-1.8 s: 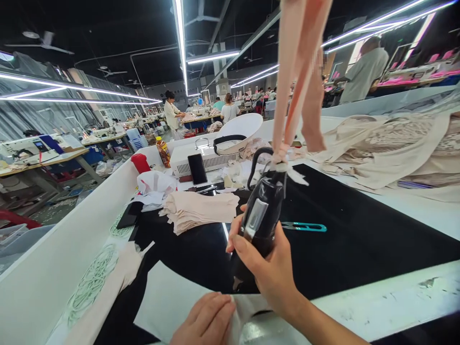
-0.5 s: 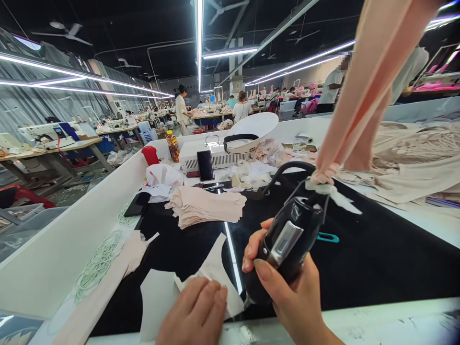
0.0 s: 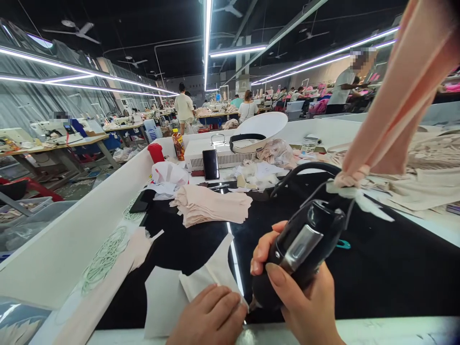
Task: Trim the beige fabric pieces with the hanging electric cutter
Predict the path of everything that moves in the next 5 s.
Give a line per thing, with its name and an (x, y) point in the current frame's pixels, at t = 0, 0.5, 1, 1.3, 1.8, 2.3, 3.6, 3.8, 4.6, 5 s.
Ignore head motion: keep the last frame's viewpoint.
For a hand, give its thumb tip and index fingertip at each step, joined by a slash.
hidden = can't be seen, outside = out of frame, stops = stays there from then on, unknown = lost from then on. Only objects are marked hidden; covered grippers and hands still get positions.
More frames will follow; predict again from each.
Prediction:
black electric cutter: (300, 249) (295, 237) (288, 234) (279, 228) (277, 228) (296, 241) (277, 229) (280, 231) (293, 243) (292, 243)
beige fabric piece: (194, 292) (194, 291) (195, 290) (195, 290) (197, 290) hidden (210, 304) (212, 308) (231, 304) (233, 304)
left hand: (239, 315)/(245, 307) (234, 312)/(245, 305) (249, 330)/(244, 302) (247, 327)/(244, 301) (243, 325)/(246, 302) unknown
right hand: (265, 258)/(274, 235) (264, 242)/(274, 224) (258, 235)/(269, 221) (252, 231)/(265, 216) (248, 230)/(262, 217) (263, 248)/(273, 228) (247, 233)/(261, 218) (249, 234)/(262, 220) (258, 248)/(271, 228) (259, 246)/(270, 228)

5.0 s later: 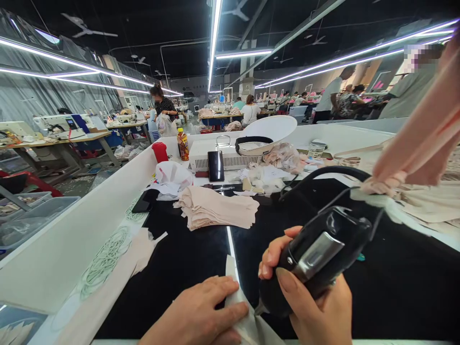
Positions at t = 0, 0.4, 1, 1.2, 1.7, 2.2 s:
black electric cutter: (316, 257) (317, 250) (308, 243) (302, 241) (295, 234) (296, 236)
left hand: (246, 337)/(246, 307) outside/(249, 310) outside/(249, 310) outside/(249, 311) (241, 324)/(250, 310) (238, 297)/(248, 294)
right hand: (279, 258)/(287, 237) (275, 256)/(286, 234) (268, 245)/(280, 229) (264, 244)/(277, 228) (258, 237)/(271, 222) (258, 239)/(271, 223)

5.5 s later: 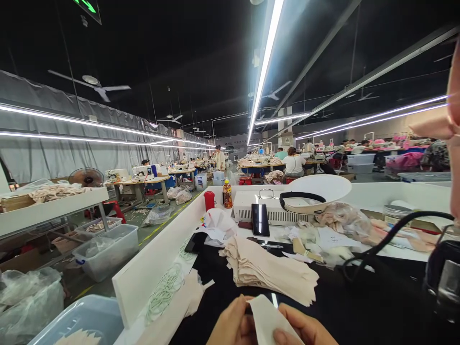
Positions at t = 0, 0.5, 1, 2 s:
beige fabric piece: (272, 324) (254, 317) (266, 263) (167, 315)
left hand: (247, 298)/(265, 311) (246, 297)/(243, 317) (242, 228)/(240, 231) (188, 277)/(182, 276)

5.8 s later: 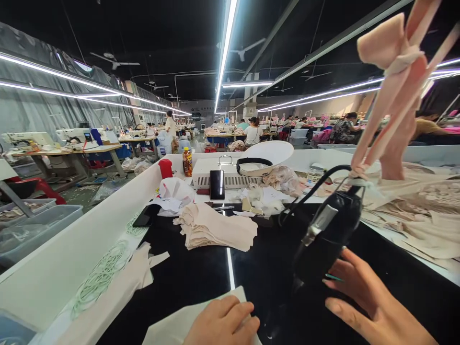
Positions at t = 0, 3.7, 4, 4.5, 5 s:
black electric cutter: (327, 235) (264, 229) (292, 231) (341, 273) (344, 275)
beige fabric piece: (194, 322) (216, 324) (215, 320) (201, 311) (201, 311)
left hand: (257, 340)/(255, 320) (242, 320)/(245, 309) (230, 304)/(232, 285) outside/(273, 335) outside/(269, 339)
right hand: (320, 279)/(330, 242) (243, 237)/(257, 226) (269, 235)/(284, 225) (303, 279)/(311, 255) (301, 286)/(311, 261)

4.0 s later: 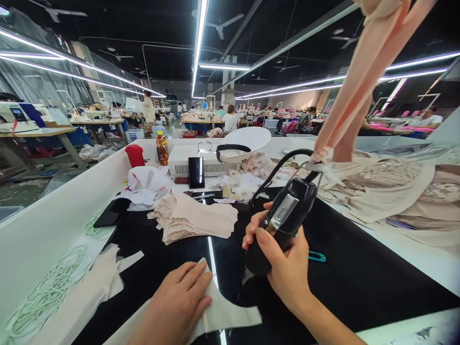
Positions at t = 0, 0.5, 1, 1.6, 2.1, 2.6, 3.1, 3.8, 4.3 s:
black electric cutter: (282, 220) (323, 259) (325, 262) (319, 251) (322, 253) (312, 252) (320, 261) (331, 255) (330, 250)
beige fabric piece: (198, 312) (182, 309) (182, 309) (182, 308) (182, 309) stops
left hand: (212, 295)/(214, 274) outside/(253, 314) outside/(250, 318) outside/(250, 319) outside/(251, 319) outside/(251, 318) outside/(252, 319) outside/(243, 311) outside/(244, 309)
right hand: (252, 223)/(266, 210) (286, 265)/(292, 239) (285, 272)/(292, 244) (286, 257)/(294, 236) (285, 256)/(294, 235) (277, 254)/(287, 236) (284, 265)/(290, 242) (296, 256)/(303, 238) (295, 249)/(302, 233)

